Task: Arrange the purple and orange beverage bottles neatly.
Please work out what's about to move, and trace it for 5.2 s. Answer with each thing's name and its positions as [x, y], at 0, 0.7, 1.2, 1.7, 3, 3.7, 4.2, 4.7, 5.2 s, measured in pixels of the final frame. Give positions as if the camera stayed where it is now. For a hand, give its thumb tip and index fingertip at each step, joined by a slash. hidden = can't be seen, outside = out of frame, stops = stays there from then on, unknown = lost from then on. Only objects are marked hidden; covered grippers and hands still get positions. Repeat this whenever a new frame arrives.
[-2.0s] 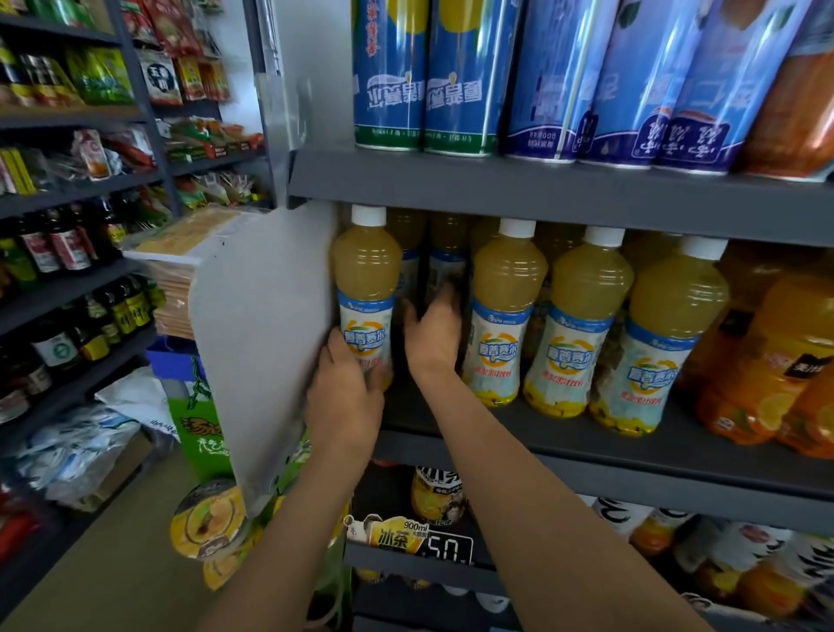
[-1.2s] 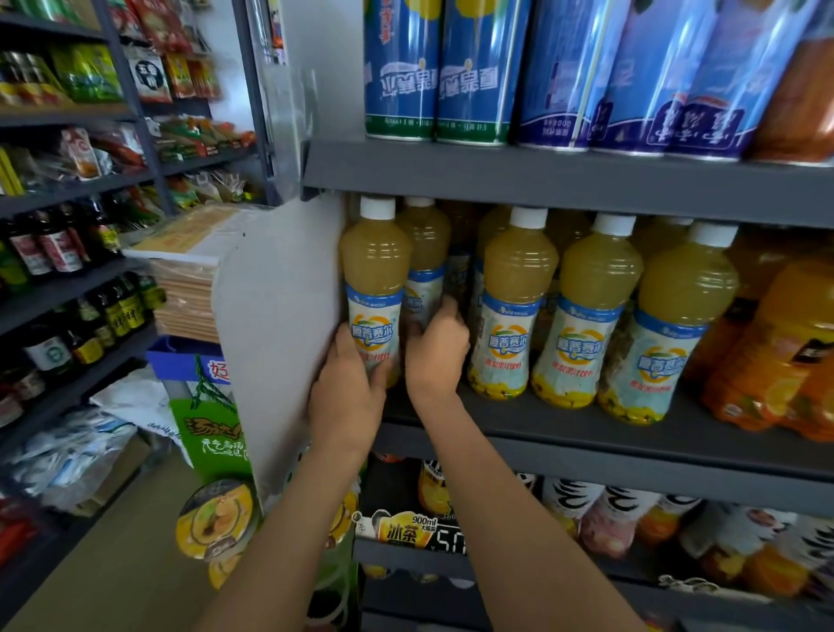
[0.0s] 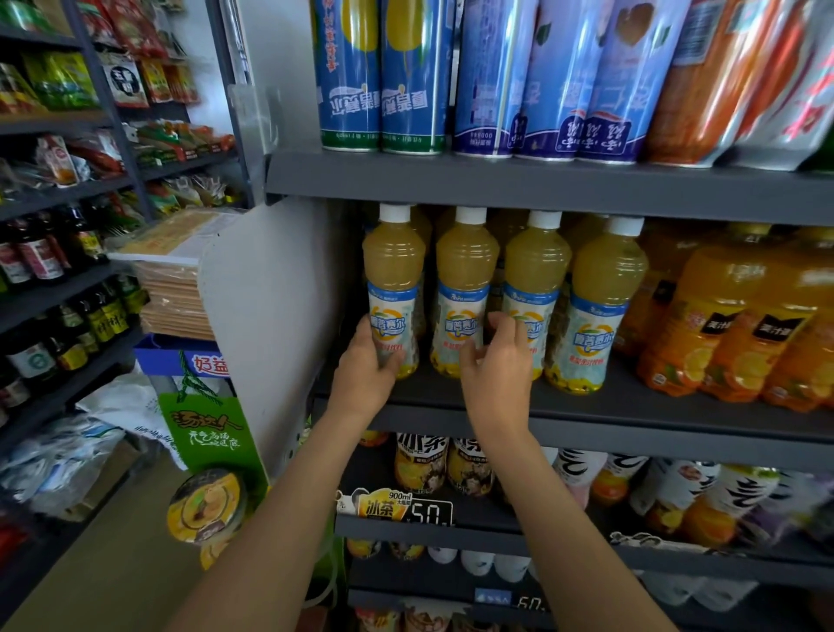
yellow juice bottle with white cap: [533, 295] [533, 295] [524, 298] [516, 300] [515, 300] [520, 299] [523, 299] stops
yellow juice bottle with white cap: [599, 306] [599, 306] [599, 306] [599, 306] [578, 305] [581, 305] [586, 302] stops
orange juice bottle with black label: [704, 313] [704, 313] [704, 313] [704, 313] [704, 313] [704, 313] [704, 313] [704, 308] [667, 306]
left hand: [403, 350]/[380, 309] [414, 347]/[372, 311] [475, 359]/[432, 317] [463, 362]/[427, 317] [527, 355]/[487, 307] [534, 348]/[491, 300] [538, 376]/[530, 343] [737, 362]/[688, 319] [701, 352]/[643, 324]
right hand: [469, 338]/[487, 311] [447, 354]/[476, 332] [514, 352]/[542, 336] [512, 353]/[537, 336] [549, 356]/[579, 349] [547, 369]/[570, 334] [572, 363]/[606, 337] outside [751, 366]/[769, 355]

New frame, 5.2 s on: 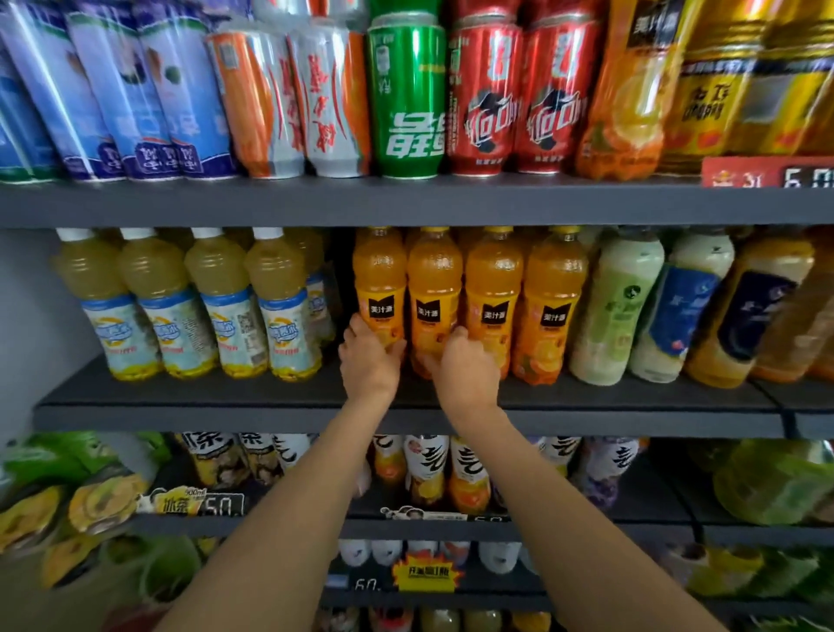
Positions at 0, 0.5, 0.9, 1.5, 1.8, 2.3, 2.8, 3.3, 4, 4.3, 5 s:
pale green milk tea bottle: [618, 306] [618, 306] [618, 306] [618, 306] [618, 306] [615, 304] [593, 299] [601, 299] stops
navy-label milk tea bottle: [749, 309] [749, 309] [749, 309] [749, 309] [749, 309] [749, 309] [749, 309] [749, 309] [749, 309] [749, 309] [725, 301]
left hand: [400, 337]/[359, 315] [390, 340]/[345, 311] [448, 352]/[400, 318] [473, 355]/[452, 319] [486, 353]/[450, 313] [527, 361]/[511, 323] [548, 354]/[508, 320] [606, 371]/[584, 335] [644, 380]/[633, 342] [660, 378]/[632, 337] [667, 373]/[628, 335]
right hand: [423, 346]/[452, 335] [418, 340]/[447, 340] [472, 344]/[503, 342] [529, 329]/[571, 330] [513, 347]/[547, 356] [597, 336]/[627, 339] [575, 346]/[617, 342] [661, 338]/[697, 336] [648, 342]/[685, 343] [664, 339]/[688, 337] [702, 369]/[740, 353]

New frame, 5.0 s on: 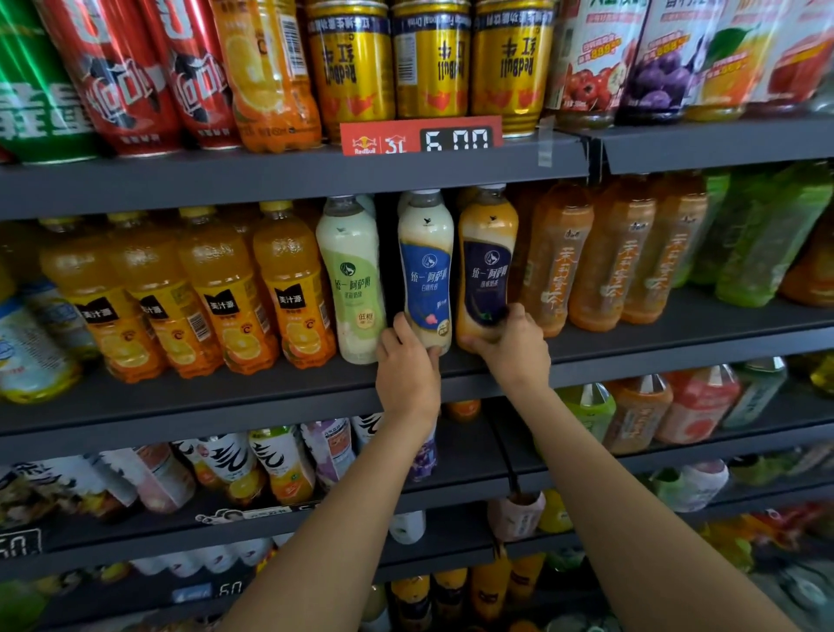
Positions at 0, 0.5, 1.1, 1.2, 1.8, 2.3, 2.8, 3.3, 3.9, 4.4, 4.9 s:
amber jasmine tea bottle: [666, 250] [666, 250] [666, 250] [666, 250] [657, 245] [647, 248] [650, 246] [664, 249] stops
green jasmine tea bottle: [774, 237] [774, 237] [774, 237] [774, 237] [774, 237] [774, 237] [774, 237] [774, 237] [774, 237] [762, 240] [704, 243]
left hand: [434, 344]/[399, 310] [469, 349]/[464, 319] [563, 315]/[511, 301] [561, 317]/[515, 303] [612, 317]/[586, 292] [618, 303]/[567, 289] [623, 307]/[574, 289] [504, 333]/[460, 321] [564, 329]/[549, 302] [740, 277]/[730, 246] [755, 276]/[713, 263]
right hand: [464, 336]/[501, 316] [507, 324]/[533, 317] [595, 301]/[631, 288] [591, 306]/[622, 301] [657, 285]/[692, 271] [631, 304]/[657, 287] [631, 306]/[660, 289] [532, 315]/[532, 286] [584, 291]/[582, 289] [776, 259]/[813, 239] [741, 277]/[745, 268]

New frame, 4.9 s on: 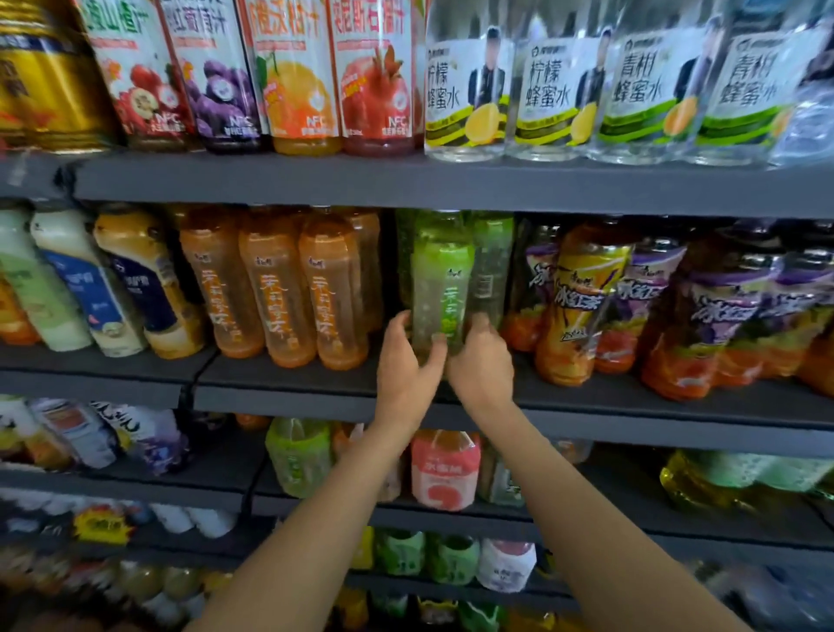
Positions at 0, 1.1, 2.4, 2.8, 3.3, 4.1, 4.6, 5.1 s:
green jasmine tea bottle: [442, 289] [392, 296] [390, 295] [390, 296] [396, 290] [390, 288] [382, 273] [382, 273]
green jasmine tea bottle: [490, 267] [490, 267] [490, 267] [490, 267] [471, 264] [468, 294] [442, 304] [427, 303]
left hand: [443, 333]/[417, 312] [406, 337]/[364, 321] [404, 338]/[366, 321] [401, 336]/[369, 317] [406, 330]/[374, 305] [403, 365]/[376, 325] [463, 344]/[410, 309] [450, 345]/[401, 308]
right hand: [443, 333]/[470, 324] [448, 276]/[454, 278] [415, 314]/[442, 297] [426, 289]/[455, 269] [455, 248]/[501, 208] [446, 301]/[475, 291] [481, 283]/[476, 314] [464, 275]/[478, 263]

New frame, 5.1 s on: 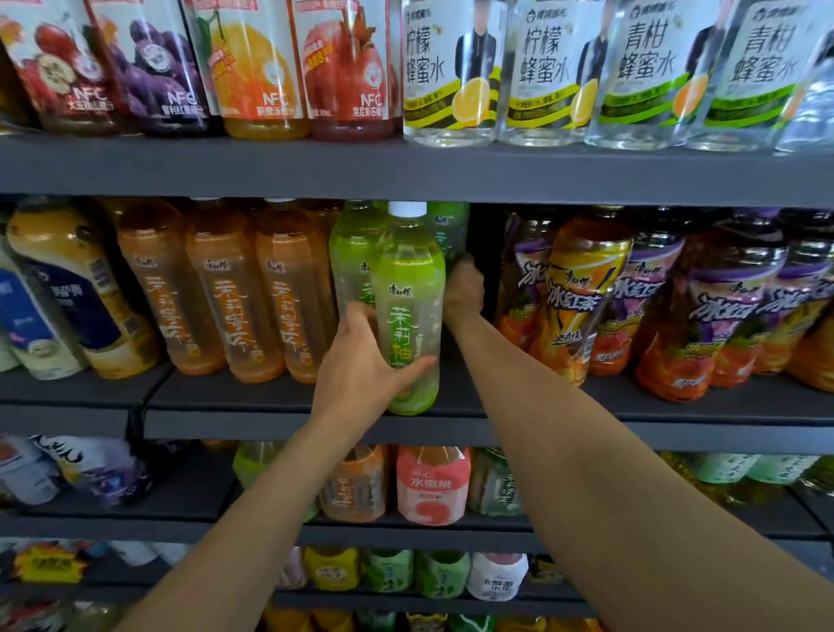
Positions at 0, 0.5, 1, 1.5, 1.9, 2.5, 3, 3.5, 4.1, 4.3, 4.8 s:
green jasmine tea bottle: [356, 267] [356, 267] [356, 267] [360, 294] [362, 292] [372, 291] [380, 288] [381, 292] stops
green jasmine tea bottle: [408, 308] [407, 311] [435, 310] [448, 300] [440, 297] [437, 298] [441, 297] stops
green jasmine tea bottle: [448, 248] [453, 267] hidden hidden hidden hidden hidden hidden hidden hidden hidden
yellow-label iced tea bottle: [580, 293] [580, 293] [580, 293] [580, 293] [580, 293] [580, 293] [580, 293] [580, 293] [572, 299] [563, 301] [515, 290]
left hand: [435, 354]/[379, 314] [433, 355]/[379, 315] [457, 359]/[409, 311] [357, 355]/[338, 321] [379, 356]/[349, 325] [405, 329]/[342, 305] [394, 326]/[349, 310] [385, 371]/[348, 335] [510, 362]/[506, 318] [497, 378]/[491, 319] [524, 341]/[472, 306]
right hand: [446, 275]/[460, 262] [439, 303]/[463, 292] [456, 295]/[455, 304] [433, 330]/[465, 298] [429, 340]/[452, 303] [424, 339]/[444, 310] [429, 338]/[449, 312] [438, 360]/[458, 330] [548, 343]/[586, 340] [531, 342]/[569, 344] [557, 329]/[552, 311]

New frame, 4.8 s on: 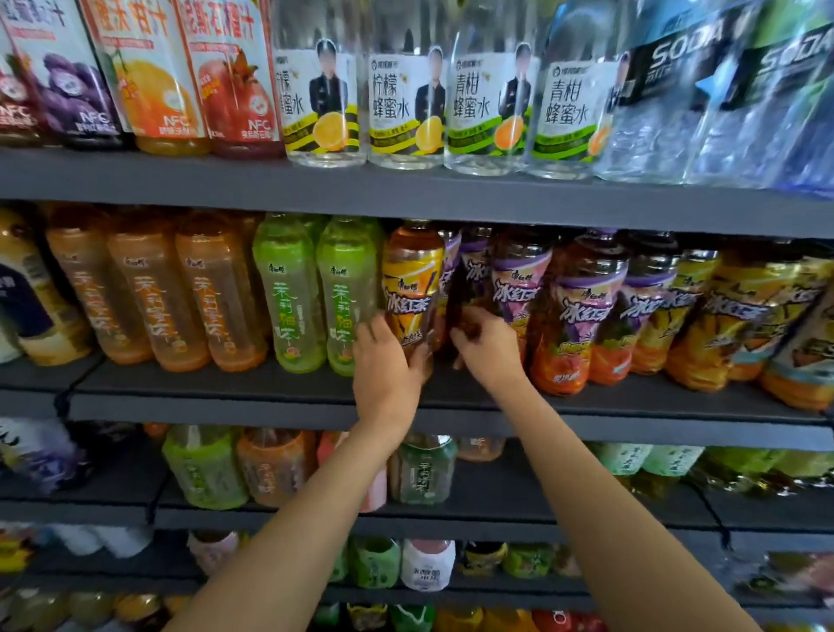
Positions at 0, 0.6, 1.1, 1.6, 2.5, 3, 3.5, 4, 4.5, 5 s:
yellow-label iced tea bottle: [413, 293] [404, 300] [411, 298] [431, 292] [430, 287] [393, 311] [395, 314] [642, 353] [699, 320] [709, 317]
purple-label iced tea bottle: [517, 287] [517, 287] [517, 287] [516, 297] [487, 297] stops
left hand: [420, 338]/[377, 306] [421, 342]/[371, 313] [423, 341]/[379, 313] [441, 329]/[399, 300] [441, 325]/[398, 296] [418, 356]/[361, 325] [412, 367]/[361, 331] [637, 423]/[596, 372] [587, 364]/[542, 333] [587, 359]/[540, 326]
right hand: [455, 329]/[455, 314] [436, 323]/[450, 309] [469, 332]/[468, 320] [485, 333]/[524, 318] [469, 334]/[503, 319] [481, 337]/[496, 342] [378, 351]/[406, 323] [593, 383]/[628, 351] [667, 337]/[725, 321] [690, 326]/[731, 316]

